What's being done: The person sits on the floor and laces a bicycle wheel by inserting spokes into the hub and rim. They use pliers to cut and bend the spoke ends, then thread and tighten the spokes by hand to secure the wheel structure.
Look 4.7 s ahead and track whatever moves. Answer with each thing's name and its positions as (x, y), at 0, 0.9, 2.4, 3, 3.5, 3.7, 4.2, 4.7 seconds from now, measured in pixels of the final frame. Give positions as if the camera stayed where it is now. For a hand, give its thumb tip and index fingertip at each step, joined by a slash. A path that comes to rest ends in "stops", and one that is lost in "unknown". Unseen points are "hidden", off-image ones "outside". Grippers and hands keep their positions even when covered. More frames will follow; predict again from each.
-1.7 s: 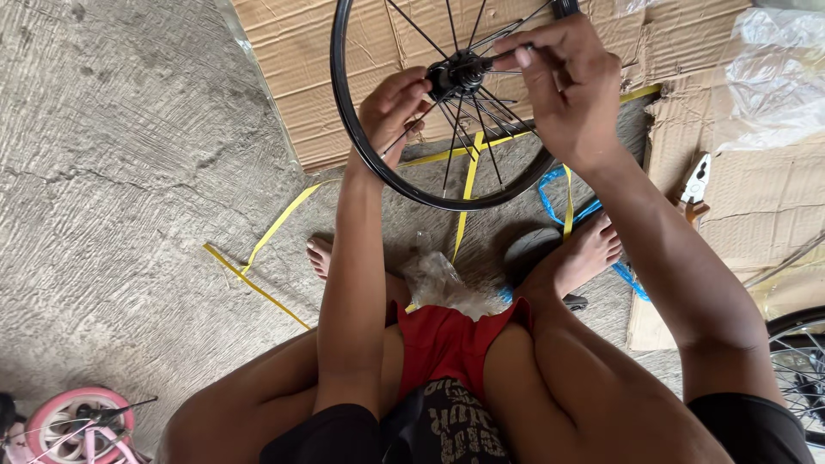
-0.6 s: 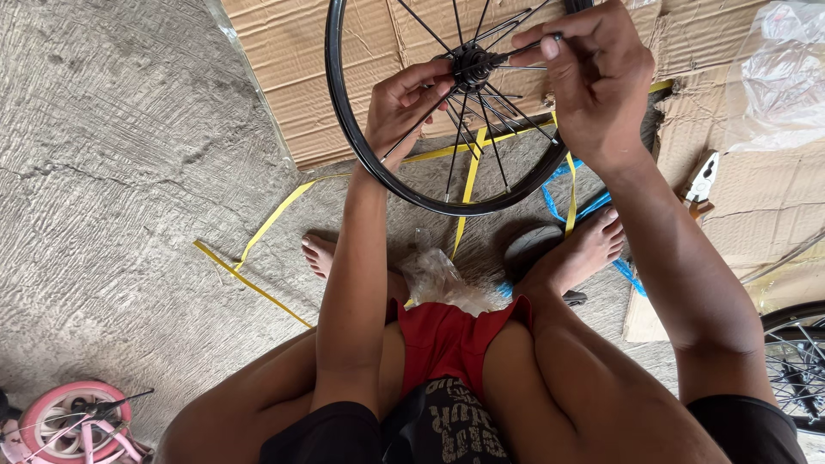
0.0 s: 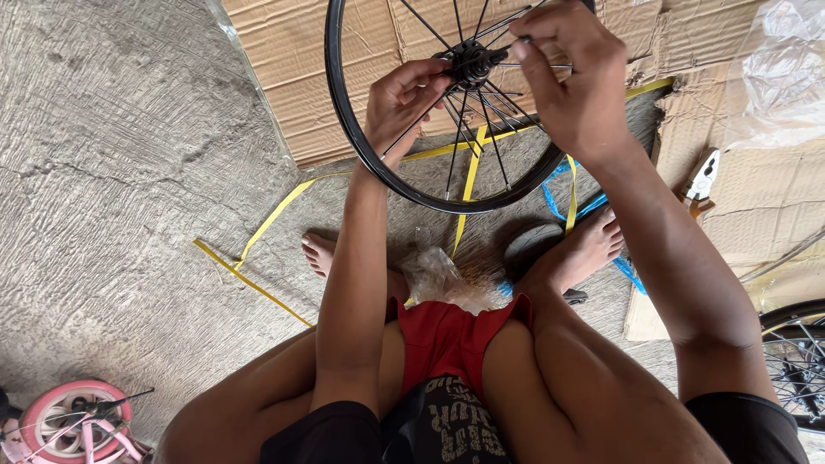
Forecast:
black spoked bicycle wheel: (464, 68) (461, 76) (475, 81) (480, 82) (470, 86) (488, 81) (587, 114) (619, 161)
thin black spoke: (496, 54) (423, 89) hidden hidden hidden hidden hidden (628, 242)
left hand: (447, 80)/(450, 63) (390, 93)/(389, 89) (447, 87)/(443, 94) (469, 90)/(477, 83) (459, 100)/(467, 115) (481, 102)/(494, 103) (599, 152)/(601, 144) (623, 207)/(624, 215)
right hand: (527, 45)/(531, 40) (488, 75)/(488, 58) (495, 78)/(494, 67) (499, 78)/(497, 70) (487, 81)/(486, 77) (517, 70)/(514, 66) (750, 195)/(760, 188) (642, 254)/(607, 271)

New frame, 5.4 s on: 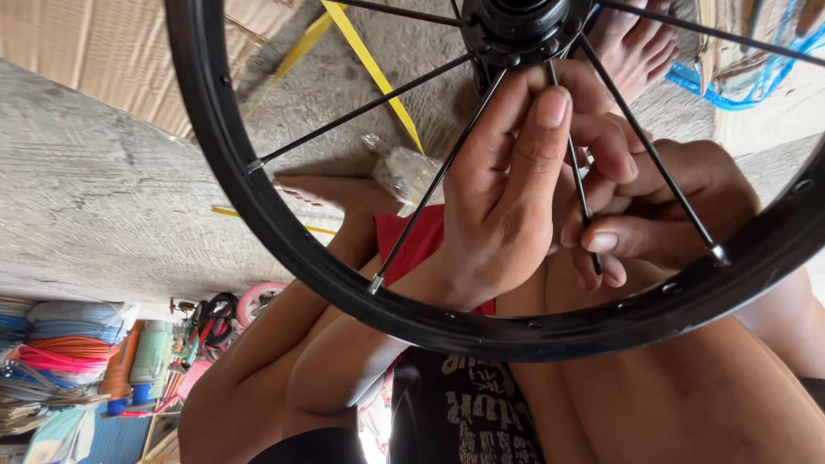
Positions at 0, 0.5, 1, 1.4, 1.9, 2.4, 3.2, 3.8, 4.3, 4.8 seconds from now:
black spoked bicycle wheel: (522, 19) (567, 21) (644, 27) (633, 35) (648, 29) (653, 14) (631, 7) (628, 6) (639, 4) outside
thin black spoke: (577, 180) (618, 159) (675, 161) (680, 166) (689, 173) (688, 146) (681, 160) (686, 166) (668, 170) (676, 167)
left hand: (544, 98)/(593, 119) (602, 93)/(637, 105) (679, 120)/(676, 60) (671, 127)/(647, 83) (676, 105)/(697, 57) (433, 230)/(425, 229) (651, 71)/outside (646, 62)/outside (608, 88)/outside (613, 70)/outside
right hand: (598, 236)/(576, 220) (630, 199)/(618, 189) (682, 209)/(666, 181) (695, 216)/(686, 184) (699, 212)/(682, 175) (696, 198)/(664, 175) (698, 176)/(646, 183) (706, 175)/(657, 190) (697, 164)/(677, 222) (700, 158)/(674, 216)

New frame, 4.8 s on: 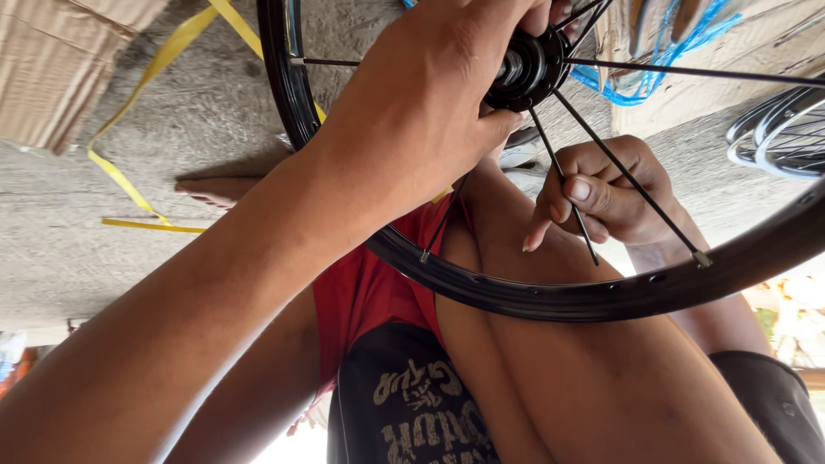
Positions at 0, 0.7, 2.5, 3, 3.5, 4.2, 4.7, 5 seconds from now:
black spoked bicycle wheel: (528, 64) (519, 42) hidden (565, 64) (558, 59) (549, 51) (606, 74) (586, 140)
thin black spoke: (563, 183) (556, 174) (571, 101) hidden hidden (546, 154) (669, 154) (740, 178)
left hand: (512, 114)/(531, 25) (513, 83)/outside unknown
right hand: (578, 179)/(565, 219) (570, 182)/(559, 222) (569, 105)/(554, 114) (558, 100)/(541, 109) (550, 106)/(532, 120) (550, 137)/(538, 154) (691, 136)/(639, 96) (788, 135)/(737, 108)

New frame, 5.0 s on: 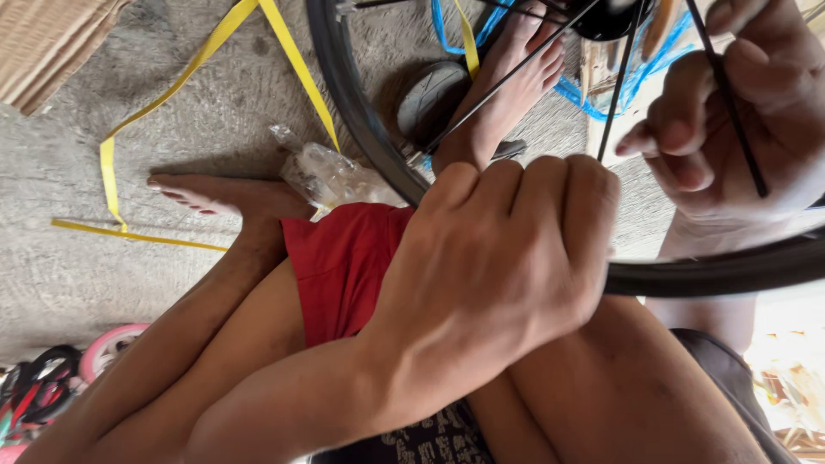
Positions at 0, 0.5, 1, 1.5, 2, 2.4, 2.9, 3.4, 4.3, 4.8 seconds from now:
black spoked bicycle wheel: (606, 13) outside outside outside outside outside outside outside outside hidden
thin black spoke: (726, 95) (741, 87) (712, 89) (631, 80) outside (715, 8) outside (668, 28) (711, 14) outside
left hand: (599, 238)/(568, 189) (573, 159)/(564, 165) (565, 124)/(533, 131) (527, 97)/(509, 84) (510, 77)/(500, 82) (511, 90)/(497, 86) (522, 105)/(510, 112) (597, 96)/(558, 116) (661, 16)/(635, 22) (689, 33)/(667, 28)
right hand: (763, 51)/(720, 25) (781, 50)/(734, 40) (676, 80)/(649, 26) (563, 68)/outside (633, 45)/(613, 11) (718, 0)/outside (726, 13)/(709, 8) (680, 70)/(686, 50) (690, 27)/outside (692, 29)/outside

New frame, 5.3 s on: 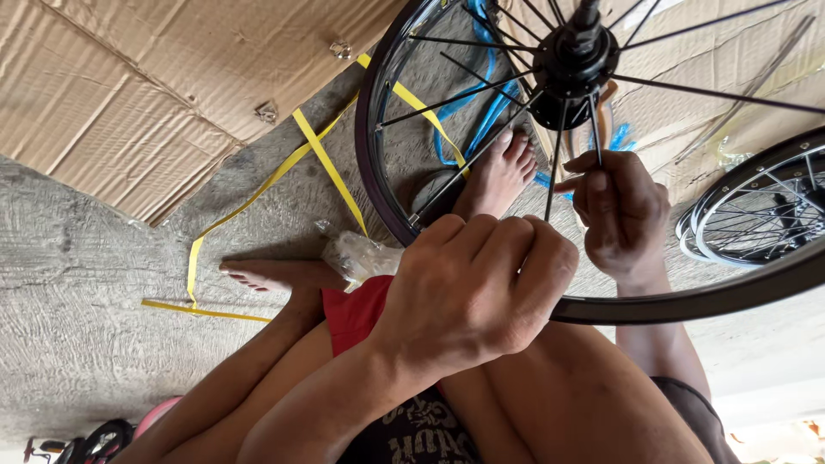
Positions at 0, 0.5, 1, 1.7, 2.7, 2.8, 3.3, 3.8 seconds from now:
black spoked bicycle wheel: (575, 62) (572, 42) (565, 70) (555, 113) outside outside (63, 68) (198, 167)
thin black spoke: (598, 148) (599, 104) (607, 121) hidden hidden hidden (483, 90) (466, 125)
left hand: (539, 243)/(538, 244) (528, 238)/(534, 240) (530, 240)/(528, 247) (534, 258)/(518, 272) (125, 203)/(124, 240) (48, 188)/(36, 232) (134, 178)/(79, 190) (353, 238)/(319, 213)
right hand: (597, 166)/(575, 164) (604, 116)/(586, 121) (634, 127)/(650, 131) (591, 137)/(576, 127) (773, 34)/(770, 28) (648, 63)/(647, 60) (532, 55)/(530, 48) (521, 82)/(520, 74)

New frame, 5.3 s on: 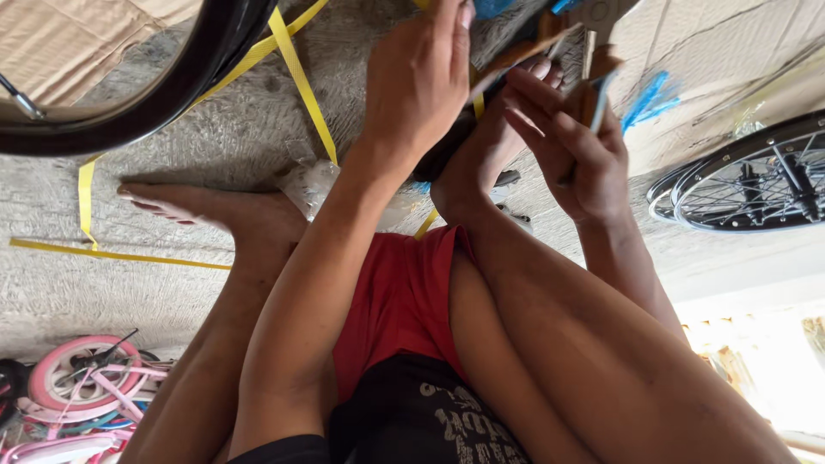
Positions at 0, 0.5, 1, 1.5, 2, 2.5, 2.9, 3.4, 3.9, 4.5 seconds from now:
orange-handled pliers: (586, 45) (537, 54) (578, 57) (557, 66) (586, 92) (636, 132) (628, 133) (654, 147) (661, 152) (560, 29)
left hand: (465, 11)/(462, 4) (479, 30)/(476, 20) (492, 25)/(494, 18) (495, 49)/(489, 51) (498, 49)/(489, 49) (503, 51)/(494, 51) (505, 52)/(494, 41) (507, 49)/(496, 33) (506, 51)/(496, 45) (508, 51)/(499, 42)
right hand: (568, 123)/(568, 103) (501, 96)/(541, 47) (549, 105)/(582, 65) (543, 116)/(592, 51) (556, 132)/(608, 71) (561, 159)/(630, 115) (555, 161)/(592, 134) (566, 166)/(639, 118) (565, 155)/(633, 102) (553, 112)/(587, 58)

